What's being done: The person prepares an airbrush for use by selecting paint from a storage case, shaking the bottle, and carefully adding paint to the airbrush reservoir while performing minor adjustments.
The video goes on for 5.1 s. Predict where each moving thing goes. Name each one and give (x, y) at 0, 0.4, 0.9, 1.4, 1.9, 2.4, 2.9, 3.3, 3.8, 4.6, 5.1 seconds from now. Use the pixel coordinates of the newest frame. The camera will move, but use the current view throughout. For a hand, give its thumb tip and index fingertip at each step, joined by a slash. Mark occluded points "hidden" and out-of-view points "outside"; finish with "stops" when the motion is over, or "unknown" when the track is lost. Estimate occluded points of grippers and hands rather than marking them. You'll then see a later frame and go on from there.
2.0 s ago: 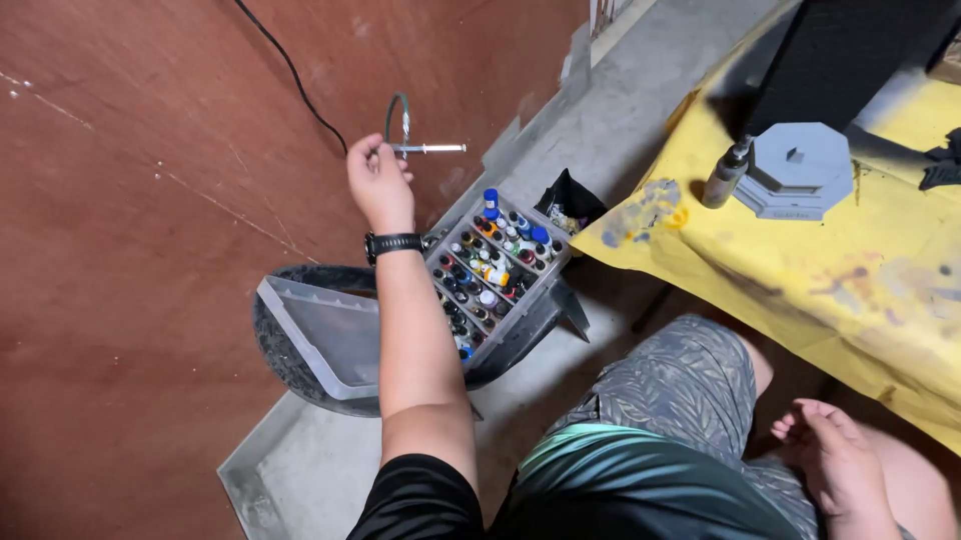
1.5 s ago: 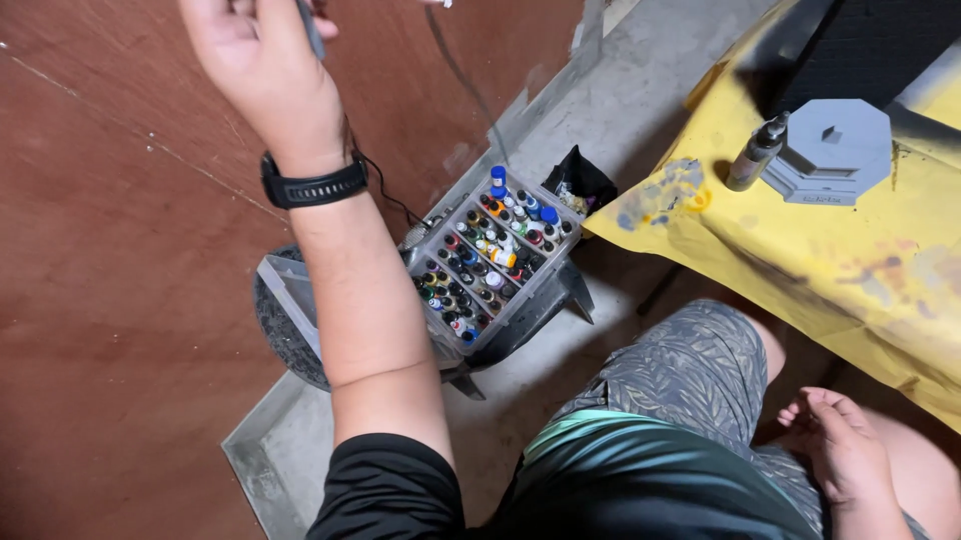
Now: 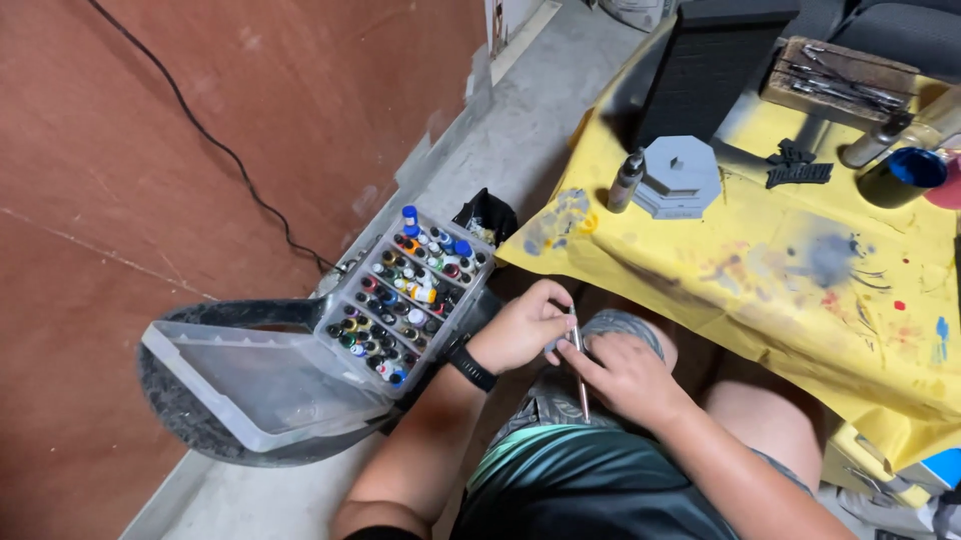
airbrush with hose: (578, 357) (780, 298) (806, 261) (827, 258) (794, 262) (792, 269) (794, 274) (799, 277) (820, 258) (808, 265) (757, 247)
left hand: (569, 321)/(570, 302) (581, 323)/(587, 321) (651, 389)/(663, 345) (650, 389)/(650, 357) (645, 384)/(647, 362) (644, 382)/(646, 360) (647, 381)/(649, 363) (647, 382)/(649, 364) (646, 382)/(644, 360) (646, 379)/(643, 361) (639, 344)/(643, 344)
right hand: (584, 366)/(566, 343) (781, 299)/(797, 289) (794, 256)/(796, 240) (815, 254)/(826, 239) (779, 264)/(791, 244) (780, 269)/(789, 259) (784, 271)/(789, 254) (785, 270)/(790, 260) (808, 254)/(820, 233) (799, 257)/(811, 250) (743, 236)/(753, 228)

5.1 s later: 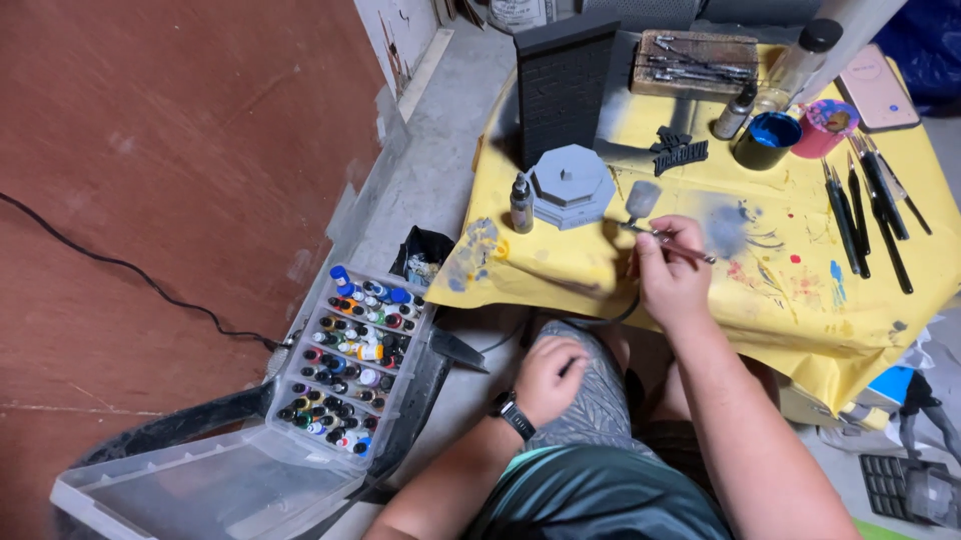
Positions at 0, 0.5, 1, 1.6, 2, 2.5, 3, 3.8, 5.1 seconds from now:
airbrush with hose: (661, 241) (660, 241) (658, 239) (667, 261) (659, 278) (597, 334) (592, 349) stops
gray paint bottle with nozzle cap: (521, 204) (521, 204) (521, 204) (521, 204) (494, 244) (426, 326) (470, 354) (452, 347) (486, 362)
black brick wall model: (562, 90) (562, 90) (582, 78) (582, 88) stops
left hand: (584, 358)/(587, 357) (520, 152)/(510, 120) (545, 146)/(542, 132) (501, 215)/(500, 170) (489, 249)/(502, 220) (438, 334)/(433, 312) (472, 368)/(478, 341) (469, 362)/(474, 332) (506, 381)/(504, 346)
right hand: (646, 234)/(653, 225) (648, 237)/(654, 222) (646, 236)/(653, 224) (653, 257)/(646, 246) (636, 289)/(628, 276) (576, 342)/(567, 331) (570, 354)/(562, 345) stops

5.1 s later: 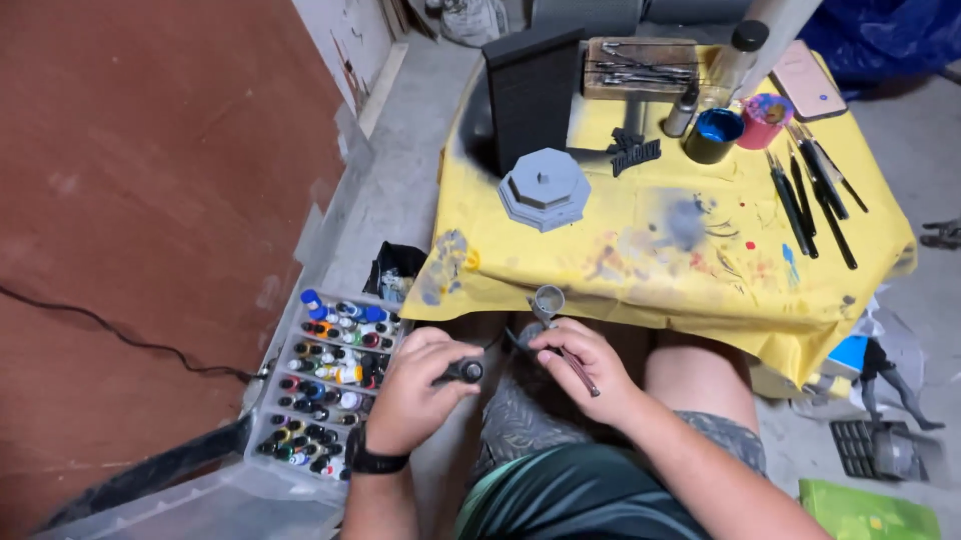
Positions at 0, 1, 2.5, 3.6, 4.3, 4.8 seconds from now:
gray paint bottle with nozzle cap: (463, 370) (464, 376) (463, 392) (439, 366) (443, 390) (456, 371)
left hand: (484, 387)/(479, 353) (482, 396)/(482, 362) (481, 407)/(485, 376) (455, 374)/(446, 352) (458, 408)/(456, 375) (473, 384)/(467, 363)

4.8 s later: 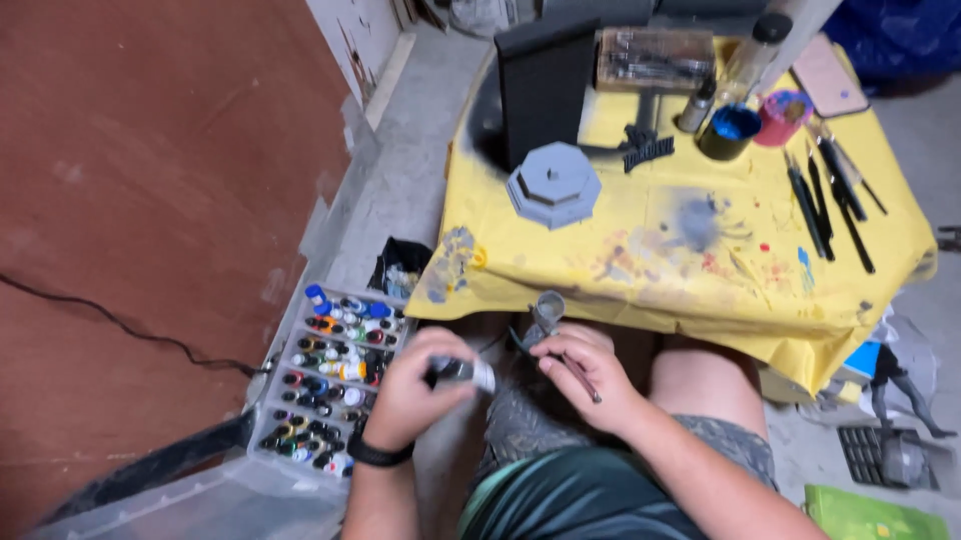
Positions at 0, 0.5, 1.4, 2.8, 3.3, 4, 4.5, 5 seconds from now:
gray paint bottle with nozzle cap: (461, 370) (464, 386) (468, 377) (459, 387) (474, 362) (469, 372) (474, 374) (520, 362)
left hand: (478, 383)/(472, 361) (477, 403)/(472, 370) (480, 390)/(477, 365) (472, 404)/(476, 372) (486, 376)/(480, 351) (483, 390)/(481, 363) (489, 393)/(485, 366) (534, 377)/(524, 340)

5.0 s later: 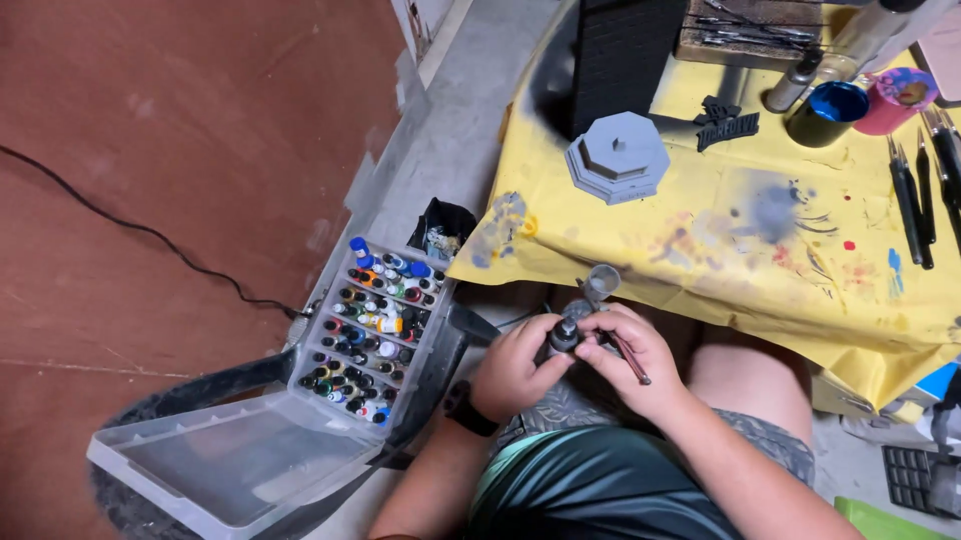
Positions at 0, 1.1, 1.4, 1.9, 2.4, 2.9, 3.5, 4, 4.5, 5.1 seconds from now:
airbrush with hose: (611, 330) (565, 314) (554, 331) (565, 320) (580, 322) (582, 316) (586, 326) stops
gray paint bottle with nozzle cap: (562, 337) (530, 347) (522, 376) (529, 361) (533, 349) (472, 281) (539, 265) (557, 281) hidden hidden
left hand: (574, 355)/(569, 316) (530, 353)/(534, 339) (507, 356)/(547, 376) (513, 354)/(544, 349) (527, 357)/(534, 329) (473, 295)/(467, 259) (527, 257)/(538, 245) (552, 264)/(552, 252) (555, 267)/(555, 254) (563, 270)/(562, 257)
right hand: (576, 345)/(580, 328) (540, 332)/(536, 322) (537, 348)/(527, 349) (540, 352)/(534, 330) (545, 349)/(548, 331) (548, 333)/(552, 314) (552, 336)/(557, 319) stops

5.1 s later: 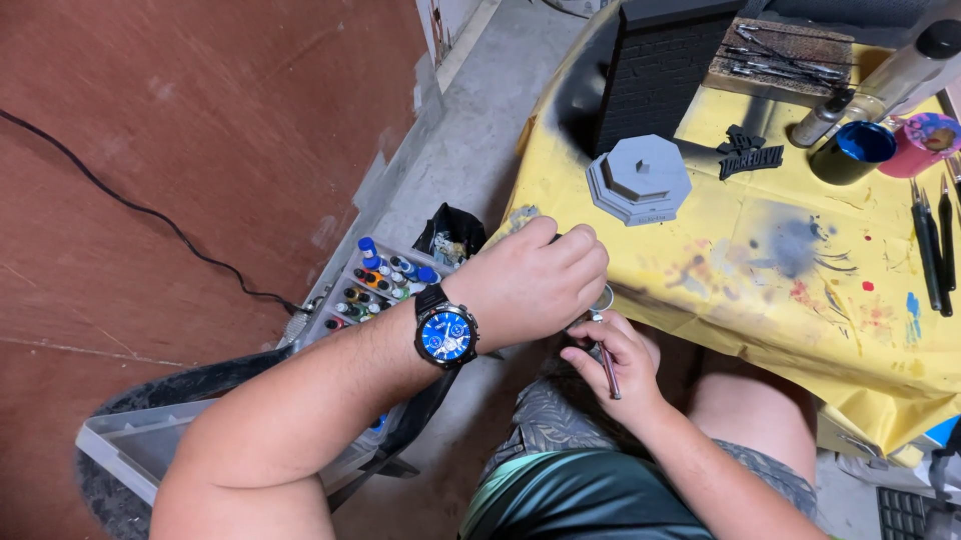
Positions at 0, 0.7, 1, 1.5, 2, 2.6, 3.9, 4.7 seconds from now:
airbrush with hose: (601, 348) (605, 347) (609, 344) (619, 337) (627, 322) (633, 317) (617, 332) (653, 316)
gray paint bottle with nozzle cap: hidden hidden hidden (561, 279) (581, 336) (572, 320) (608, 271) (601, 326)
left hand: (586, 286)/(586, 272) (594, 293)/(589, 272) (588, 278)/(583, 262) (554, 294)/(560, 260) (585, 349)/(588, 323) (581, 331)/(574, 299) (615, 251)/(614, 254) (589, 332)/(607, 314)
right hand: (564, 351)/(574, 333) (566, 348)/(576, 332) (571, 343)/(580, 329) (586, 334)/(585, 322) (600, 331)/(597, 316) (592, 330)/(601, 312) (577, 334)/(590, 322) (620, 320)/(625, 303)

